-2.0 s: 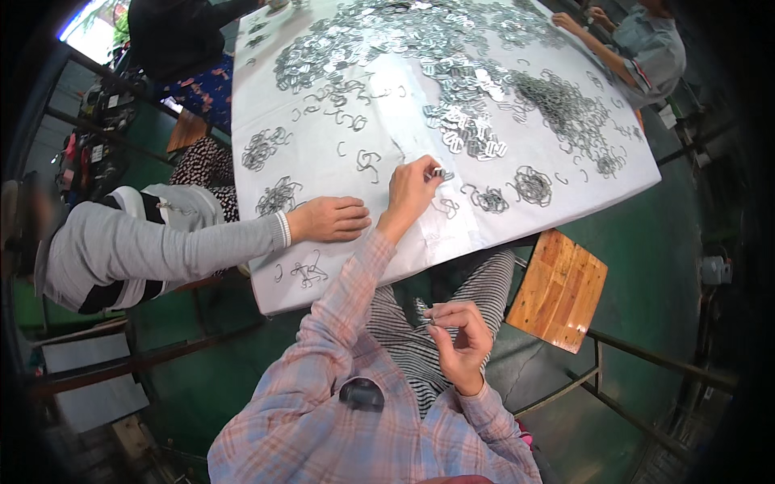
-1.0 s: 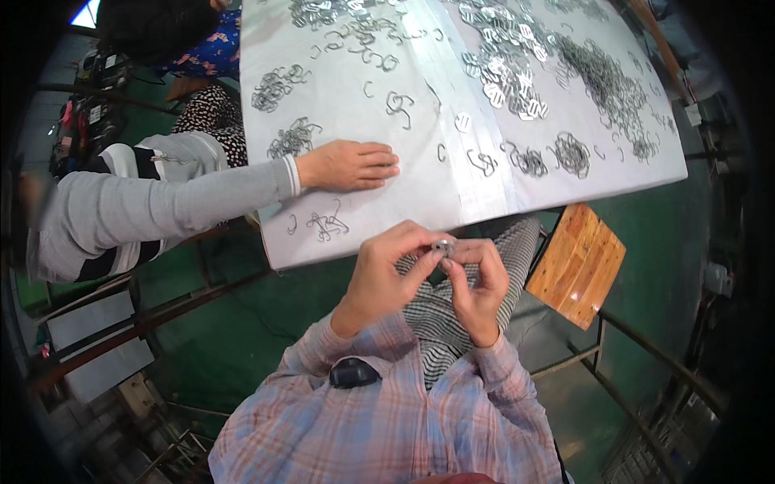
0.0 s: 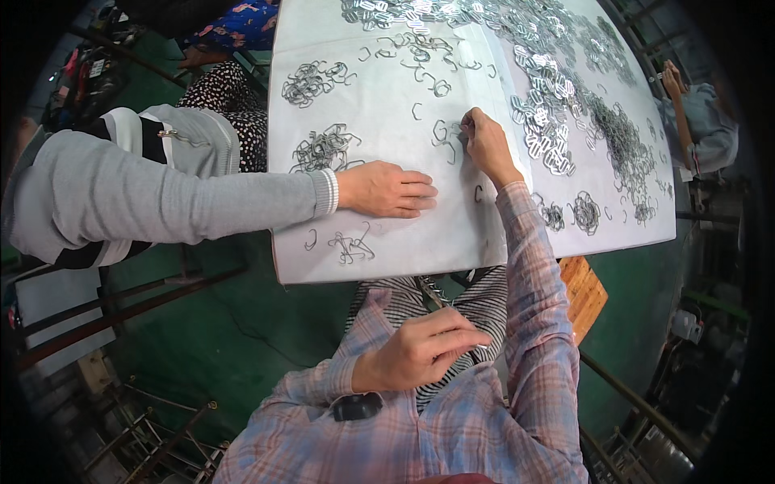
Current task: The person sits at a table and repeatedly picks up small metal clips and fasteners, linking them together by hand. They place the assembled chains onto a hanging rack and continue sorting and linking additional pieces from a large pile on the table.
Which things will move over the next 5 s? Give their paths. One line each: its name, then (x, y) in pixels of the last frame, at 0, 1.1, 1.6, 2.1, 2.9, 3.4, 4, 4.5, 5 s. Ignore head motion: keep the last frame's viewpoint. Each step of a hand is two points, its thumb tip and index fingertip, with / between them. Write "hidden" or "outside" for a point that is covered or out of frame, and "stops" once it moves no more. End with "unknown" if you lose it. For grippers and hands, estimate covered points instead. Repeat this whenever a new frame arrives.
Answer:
chain of linked metal buckles and hooks: (436, 299) (482, 278) (605, 362) outside outside outside outside stops
C-shaped wire hook: (464, 126) (511, 306) hidden hidden hidden hidden hidden hidden hidden
left hand: (468, 345)/(487, 337) (491, 318)/(493, 306) (558, 236)/(576, 222) (523, 242)/(571, 240) (532, 219)/(569, 226) (531, 215)/(569, 223) (535, 215)/(573, 224) stops
right hand: (464, 124)/(465, 122) (514, 323)/(525, 325) unknown

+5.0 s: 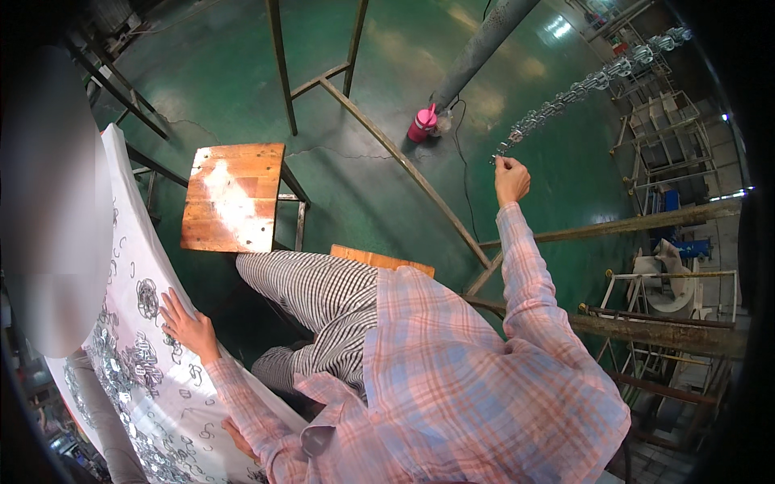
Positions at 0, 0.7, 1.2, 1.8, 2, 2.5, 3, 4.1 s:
silver buckle with wire hook attached: (498, 157) (219, 389) (247, 427) (248, 427) (249, 431) (249, 430) (283, 382) (328, 383)
left hand: (191, 315)/(168, 289) (207, 412)/(186, 377) (274, 422)/(268, 413) (261, 422)/(255, 431) (262, 424)/(251, 433) (261, 422)/(251, 431) (290, 381)/(284, 379) (314, 379)/(310, 369)
right hand: (498, 156)/(501, 159) (233, 394)/(225, 396) (254, 418)/(255, 406) (226, 389)/(221, 391) (233, 390)/(222, 401) (221, 370)/(211, 376) (229, 380)/(226, 383) (242, 397)/(237, 395)

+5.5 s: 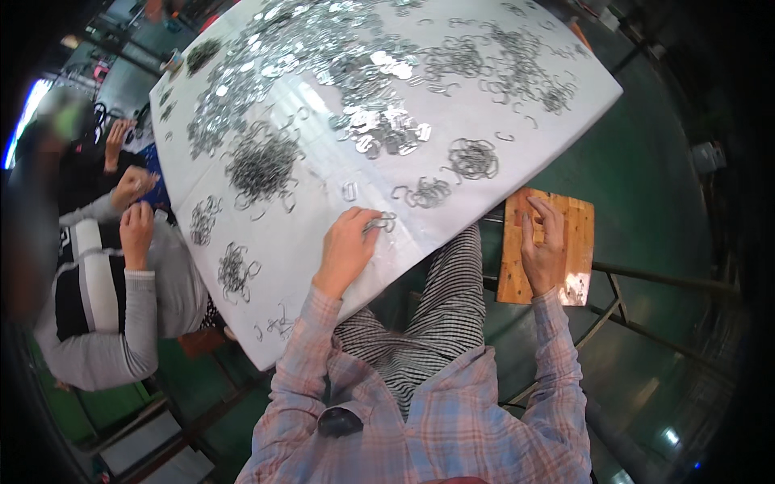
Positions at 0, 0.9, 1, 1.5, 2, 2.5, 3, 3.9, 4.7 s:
large bunch of wire hooks: (503, 67) (504, 70) (505, 69) (498, 63) (509, 72) (505, 72) (508, 87) (520, 73) (476, 15)
left hand: (371, 229)/(375, 218) (463, 92)/(433, 73) (491, 99)/(468, 74) (417, 97)/(395, 81) (467, 51)/(443, 30) (511, 51)/(515, 38) (492, 118)/(479, 70) (535, 74)/(530, 67) (488, 18)/(482, 17)
right hand: (527, 218)/(532, 200) (544, 122)/(574, 122) (520, 119)/(548, 108) (436, 102)/(431, 75) (552, 88)/(572, 77) (511, 51)/(515, 35) (531, 115)/(549, 84) (558, 81)/(568, 74) unknown

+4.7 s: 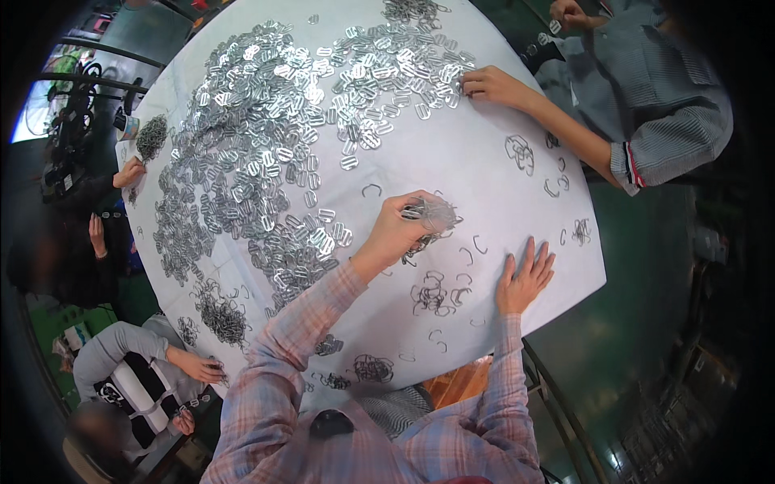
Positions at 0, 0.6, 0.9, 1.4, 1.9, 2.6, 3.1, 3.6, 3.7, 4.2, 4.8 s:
large bunch of wire hooks: (429, 220) (419, 9) outside (407, 2) (407, 2) hidden hidden hidden hidden hidden hidden
small bunch of wire hooks: (436, 294) (436, 294) (436, 294) (436, 294) (436, 294) (436, 294) (436, 294) (429, 291) (434, 294) (428, 288) (390, 263)
left hand: (443, 228)/(441, 213) (420, 2)/(424, 5) outside outside outside (397, 21)/(388, 17) (419, 288)/(405, 237) (427, 257)/(437, 230) (403, 237)/(404, 207) (404, 262)/(408, 232) (357, 338)/(353, 312)

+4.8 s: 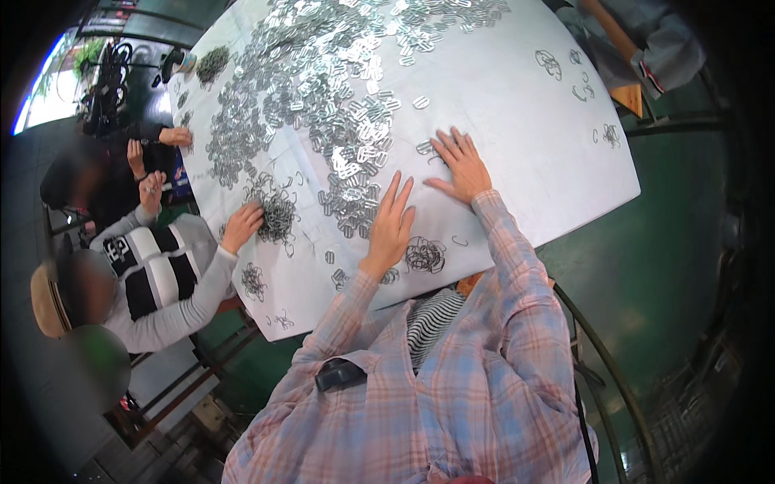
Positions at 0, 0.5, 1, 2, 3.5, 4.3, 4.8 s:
small bunch of wire hooks: (443, 155) (460, 172) (449, 174) (403, 223) hidden hidden hidden
left hand: (411, 209)/(409, 179) (307, 252)/(296, 231) (338, 239)/(330, 214) (389, 204)/(405, 201) (444, 199)/(453, 191) (350, 260)/(361, 253) (292, 222)/(295, 214)
right hand: (429, 180)/(435, 137) (461, 234)/(484, 182) (421, 177)/(443, 152) (422, 203)/(424, 196) (476, 195)/(482, 196) (459, 163)/(462, 159) (365, 220)/(355, 205)

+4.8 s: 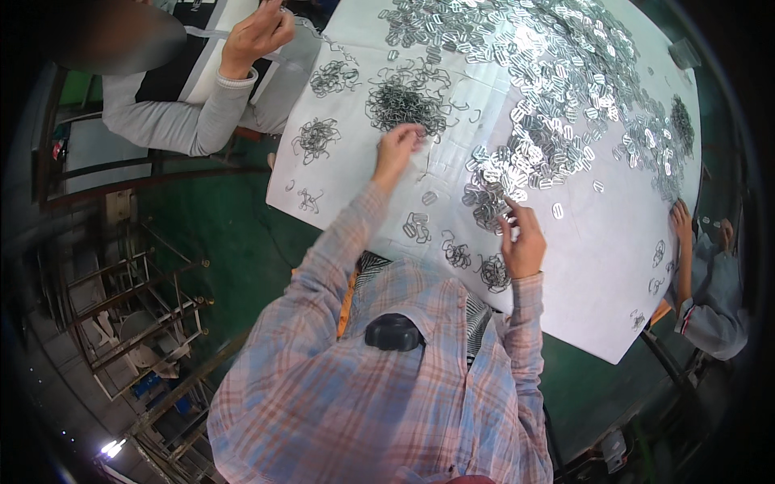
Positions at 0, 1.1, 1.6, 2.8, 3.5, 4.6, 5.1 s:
dense heap of wire hooks: (407, 103) (405, 128) (414, 123) (412, 131) stops
left hand: (416, 135)/(422, 129) (404, 120)/(381, 102) (418, 112)/(404, 96) (426, 189)/(439, 176) (394, 215)/(413, 200) (407, 234)/(414, 213) (399, 214)/(398, 207)
right hand: (501, 218)/(508, 201) (558, 250)/(559, 242) (565, 256)/(565, 248) (578, 278)/(577, 277) stops

